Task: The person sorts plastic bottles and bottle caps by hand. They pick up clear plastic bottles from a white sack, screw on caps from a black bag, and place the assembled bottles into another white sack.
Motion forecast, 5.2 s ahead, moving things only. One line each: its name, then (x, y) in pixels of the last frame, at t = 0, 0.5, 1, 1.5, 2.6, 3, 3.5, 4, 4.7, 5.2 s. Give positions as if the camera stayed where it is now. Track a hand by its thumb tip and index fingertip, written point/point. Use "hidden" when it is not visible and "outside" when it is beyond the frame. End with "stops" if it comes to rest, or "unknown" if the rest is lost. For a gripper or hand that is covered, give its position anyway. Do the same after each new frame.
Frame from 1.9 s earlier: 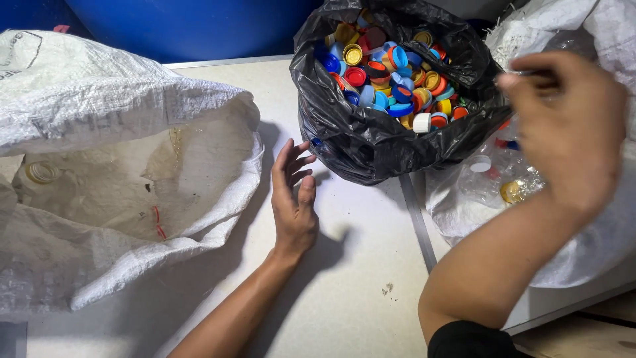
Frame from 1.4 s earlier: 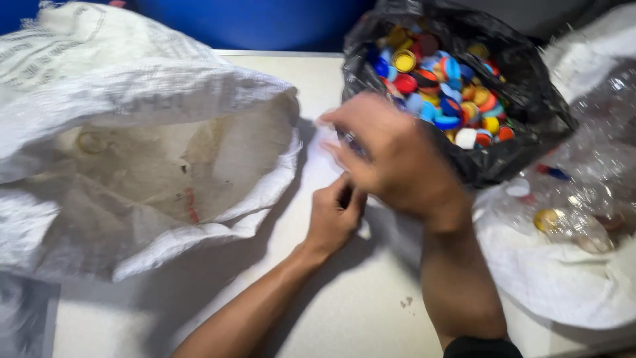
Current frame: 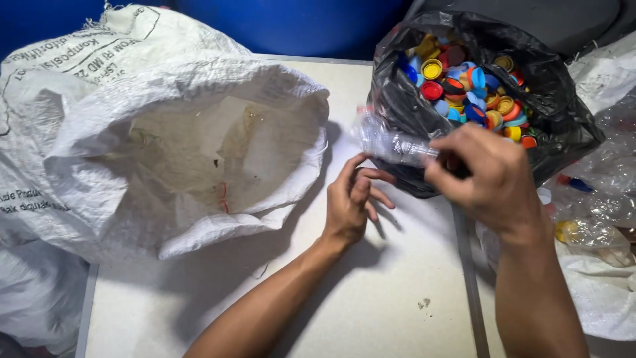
crumpled clear plastic bottle: (393, 142) (373, 184) (382, 185) stops
dark navy bottle cap: hidden hidden hidden hidden (503, 97) (512, 90) (514, 83) (516, 79) hidden hidden
left hand: (369, 173)/(376, 159) (377, 172)/(382, 166) (387, 177)/(389, 171) (386, 178)/(390, 171) (387, 177)/(392, 171) (388, 177)/(391, 171) (388, 177)/(391, 171) (388, 178)/(391, 173) stops
right hand: (428, 154)/(438, 143) (511, 159)/(515, 140) (502, 120)/(501, 84) (501, 87)/(503, 74) (498, 110)/(521, 87) (505, 103)/(534, 90) (510, 100)/(517, 62) (508, 95)/(513, 67) (492, 98)/(495, 82) (494, 98)/(496, 86)

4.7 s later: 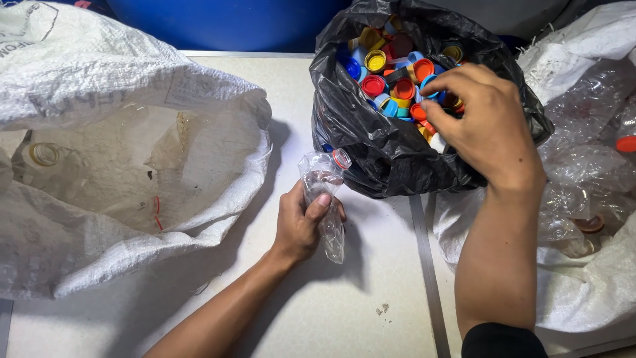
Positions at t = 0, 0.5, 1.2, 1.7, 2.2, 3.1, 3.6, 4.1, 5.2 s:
crumpled clear plastic bottle: (326, 201) (325, 201) (326, 206) (324, 210) (325, 211) (330, 222) (331, 226) (331, 222) (333, 220)
red-orange bottle cap: hidden (431, 98) (347, 166) (346, 173) (344, 175) (349, 156) (349, 171) (332, 189) (338, 188)
left hand: (326, 195)/(336, 183) (325, 196)/(334, 185) (322, 201)/(337, 192) (316, 201)/(338, 197) (318, 202)/(335, 202) (344, 200)/(330, 174) (345, 202)/(339, 177) (343, 209)/(329, 171) (347, 202)/(331, 170)
right hand: (426, 103)/(428, 86) (427, 103)/(429, 91) (352, 177)/(348, 158) (354, 185)/(337, 160) (341, 191)/(341, 167) (333, 174)/(350, 159) (341, 186)/(347, 162) (330, 207)/(320, 177) (336, 201)/(340, 177)

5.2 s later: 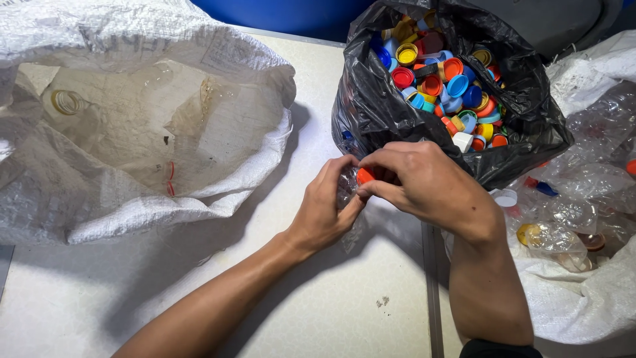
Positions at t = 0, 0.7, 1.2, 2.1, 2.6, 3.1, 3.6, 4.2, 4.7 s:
red-orange bottle cap: (365, 177) (364, 176) (364, 175) (367, 178) (367, 179) (368, 186) (375, 169) hidden hidden
left hand: (366, 193)/(355, 159) (363, 190)/(359, 166) (353, 193)/(358, 167) (366, 192)/(361, 166) (363, 192)/(361, 168) (363, 195)/(363, 170) (362, 191)/(357, 162) (356, 186)/(335, 135) (341, 175)/(343, 138)
right hand: (362, 190)/(367, 166) (356, 189)/(376, 174) (348, 177)/(380, 183) (366, 190)/(368, 164) (357, 189)/(380, 177) (353, 173)/(379, 183) (360, 182)/(361, 160) (363, 157)/(345, 153) (331, 167)/(330, 146)

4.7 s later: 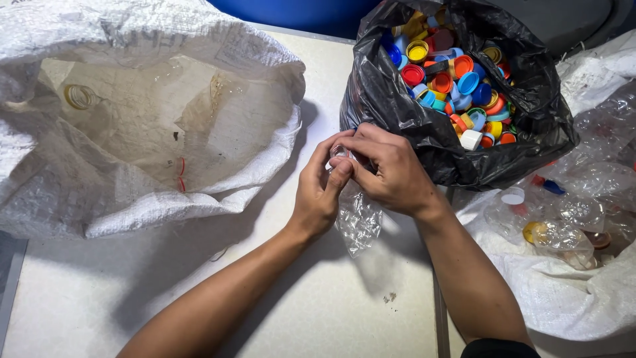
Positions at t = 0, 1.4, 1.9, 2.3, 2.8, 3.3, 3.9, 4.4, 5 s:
crumpled clear plastic bottle: (356, 202) (355, 204) (359, 200) (350, 197) (342, 190) (336, 189) (337, 190) (567, 146) outside
red-orange bottle cap: hidden hidden (393, 134) (372, 136) (358, 154) (348, 154) (496, 168) outside outside
left hand: (350, 170)/(351, 134) (356, 173)/(350, 148) (360, 172)/(356, 145) (346, 165)/(338, 145) (349, 166)/(343, 149) (344, 168)/(341, 153) (349, 170)/(343, 154) (335, 178)/(332, 128) (333, 160)/(332, 125)
right hand: (339, 162)/(339, 141) (387, 156)/(372, 145) (377, 145)/(368, 125) (373, 151)/(364, 121) (362, 169)/(355, 141) (350, 161)/(350, 148) (349, 153)/(361, 163) outside/(627, 194) (624, 149)/outside

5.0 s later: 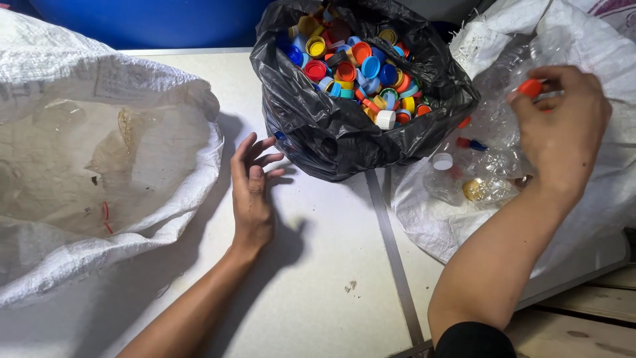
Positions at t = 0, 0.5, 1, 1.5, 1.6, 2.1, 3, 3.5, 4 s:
crumpled clear plastic bottle: (532, 65) (522, 67) hidden hidden hidden hidden (486, 77) stops
red-orange bottle cap: (530, 88) (498, 95) hidden hidden hidden hidden (443, 121) stops
clear bottle with orange neck ring: hidden hidden hidden hidden hidden hidden (280, 207) (296, 196) (294, 199)
left hand: (254, 169)/(254, 134) (258, 166)/(257, 135) (268, 160)/(286, 172) (295, 171)/(288, 187) (296, 168)/(287, 190) (288, 168)/(284, 192) (265, 169)/(292, 167) (291, 174)/(307, 181) (290, 177)/(307, 185)
right hand: (519, 94)/(543, 73) (485, 107)/(498, 85) (373, 105)/(388, 75) (66, 171)/(25, 142) (49, 167)/(4, 138) (73, 198)/(43, 180) (312, 249)/(288, 218) (407, 99)/(408, 86) (333, 120)/(333, 90)

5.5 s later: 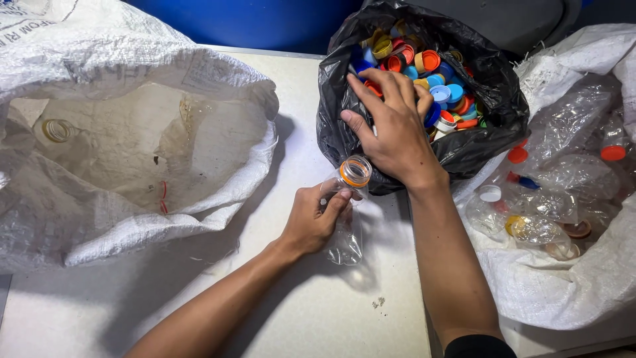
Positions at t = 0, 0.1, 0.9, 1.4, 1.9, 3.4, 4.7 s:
clear bottle with orange neck ring: (346, 212) (346, 212) (344, 209) (342, 211) (342, 215) (332, 221) (338, 219)
wide bright blue bottle cap: (362, 68) (367, 68) (394, 125) (371, 162) (371, 175) (360, 162) (358, 160)
left hand: (349, 190)/(356, 197) (349, 190)/(356, 198) (346, 186)/(353, 175) (350, 189)/(355, 174) (354, 193)/(359, 178) (346, 192)/(361, 202) (347, 190)/(352, 205)
right hand: (344, 117)/(350, 79) (352, 111)/(361, 74) (394, 141)/(387, 114) (374, 183)/(348, 151) (371, 194)/(349, 163) (378, 187)/(331, 167) (340, 154)/(344, 152)

